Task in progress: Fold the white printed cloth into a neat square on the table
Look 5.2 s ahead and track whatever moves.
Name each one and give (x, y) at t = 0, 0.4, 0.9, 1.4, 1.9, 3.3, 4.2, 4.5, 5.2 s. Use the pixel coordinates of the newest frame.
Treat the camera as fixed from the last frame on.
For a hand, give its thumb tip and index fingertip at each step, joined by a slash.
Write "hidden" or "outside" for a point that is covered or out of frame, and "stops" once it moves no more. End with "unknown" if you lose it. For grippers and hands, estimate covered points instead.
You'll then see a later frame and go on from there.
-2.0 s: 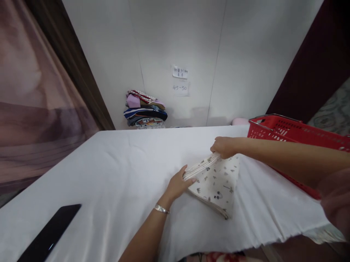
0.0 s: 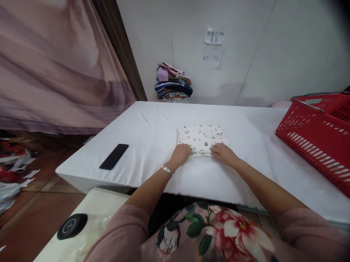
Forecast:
left hand: (192, 152)/(191, 153) (190, 153)/(191, 154) (189, 154)/(191, 155) (193, 152)/(194, 153) (192, 156)/(194, 155) (192, 146)/(189, 139) (190, 136)/(185, 130) stops
right hand: (212, 153)/(210, 151) (212, 153)/(209, 153) (212, 154)/(209, 152) (212, 152)/(209, 154) (212, 157)/(208, 155) (210, 138)/(211, 133) (209, 136)/(210, 131) (197, 133)/(199, 126) (190, 135)/(192, 129)

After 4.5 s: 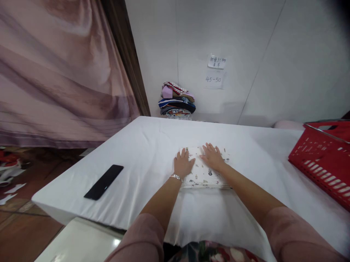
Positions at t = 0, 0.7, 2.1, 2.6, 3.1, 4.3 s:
white printed cloth: (204, 167) (204, 167) (222, 182) (224, 189) (222, 187) (204, 175)
left hand: (194, 159)/(188, 151) (193, 159)/(189, 151) (194, 169)/(188, 160) (208, 178)/(203, 176) (204, 174)/(200, 172) (183, 196)/(182, 183)
right hand: (201, 156)/(203, 147) (194, 158)/(195, 150) (237, 173)/(245, 177) unknown

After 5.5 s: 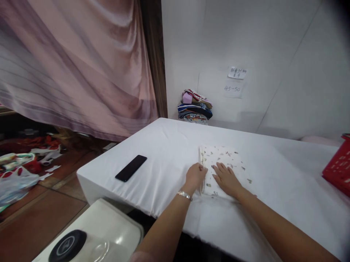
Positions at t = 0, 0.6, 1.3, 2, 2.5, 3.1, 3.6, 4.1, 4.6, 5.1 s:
left hand: (206, 170)/(204, 171) (206, 154)/(204, 152) (204, 155)/(201, 152) (204, 154)/(200, 152) (204, 153)/(200, 150) (204, 154)/(197, 149) (204, 154)/(196, 148) (204, 154)/(196, 147) (205, 153)/(196, 147) (203, 155)/(202, 151)
right hand: (214, 176)/(212, 167) (215, 175)/(213, 168) (206, 150)/(205, 150) (205, 148)/(202, 146) (204, 146)/(201, 146) (205, 148)/(201, 147) (204, 148)/(199, 148) (205, 149)/(201, 147) (205, 149)/(202, 148) (204, 148)/(202, 144)

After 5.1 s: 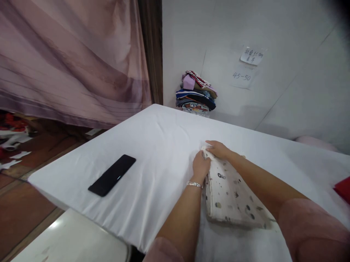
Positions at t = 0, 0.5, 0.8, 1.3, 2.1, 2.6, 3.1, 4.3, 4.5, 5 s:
white printed cloth: (231, 186) (229, 184) (228, 184) (228, 184) (228, 183) (229, 181) (230, 181) (266, 199) (270, 197) (266, 194)
left hand: (207, 158)/(206, 153) (206, 157)/(204, 150) (205, 158)/(203, 150) (205, 158)/(202, 150) (205, 158)/(202, 150) (204, 158)/(203, 150) (205, 158)/(204, 156) (243, 209)/(245, 199) (222, 186)/(231, 178) (219, 181)/(226, 177)
right hand: (207, 149)/(205, 143) (207, 153)/(205, 146) (212, 156)/(211, 149) (218, 157)/(219, 149) (209, 158)/(207, 150) (211, 175)/(208, 163) (214, 179)/(211, 168) (298, 213)/(290, 201) (302, 243)/(291, 227) (296, 245)/(286, 233)

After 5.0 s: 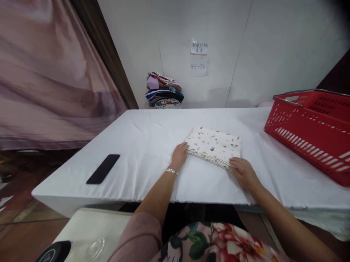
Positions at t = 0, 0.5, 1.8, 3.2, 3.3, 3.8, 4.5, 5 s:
white printed cloth: (214, 146) (213, 145) (213, 145) (214, 147) (215, 148) (215, 149) (214, 148) (201, 144)
left hand: (185, 150)/(190, 146) (196, 152)/(201, 149) (197, 156)/(200, 151) (196, 146)/(196, 141) (197, 146)/(196, 141) (197, 146)/(197, 142) (190, 139)/(189, 139) (180, 146)/(176, 144)
right hand: (231, 167)/(228, 164) (223, 160)/(220, 160) (223, 164)/(219, 162) (224, 165)/(219, 165) (223, 151)/(219, 149) (223, 144)/(227, 138) (231, 154)/(233, 146) (221, 143)/(219, 134)

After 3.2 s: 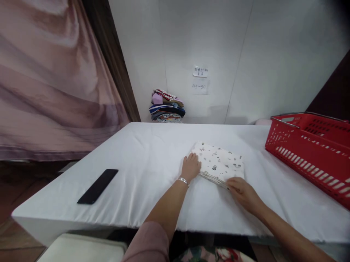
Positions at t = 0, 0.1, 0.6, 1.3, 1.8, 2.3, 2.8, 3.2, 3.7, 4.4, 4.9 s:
white printed cloth: (218, 164) (218, 166) (218, 166) (217, 165) (204, 160) stops
left hand: (199, 162)/(199, 157) (199, 163)/(199, 157) (200, 162)/(200, 158) (192, 154)/(191, 155) (183, 162)/(179, 160) (188, 166)/(187, 160) (193, 162)/(189, 155) (193, 162)/(188, 155) (192, 152)/(188, 146) (192, 152)/(187, 147) (194, 163)/(190, 155)
right hand: (230, 185)/(223, 185) (228, 169)/(222, 167) (226, 161)/(229, 155) (235, 173)/(236, 163) (224, 160)/(222, 150) (214, 167)/(214, 160) (213, 163)/(213, 157) (211, 153)/(213, 147) (211, 153)/(213, 147) unknown

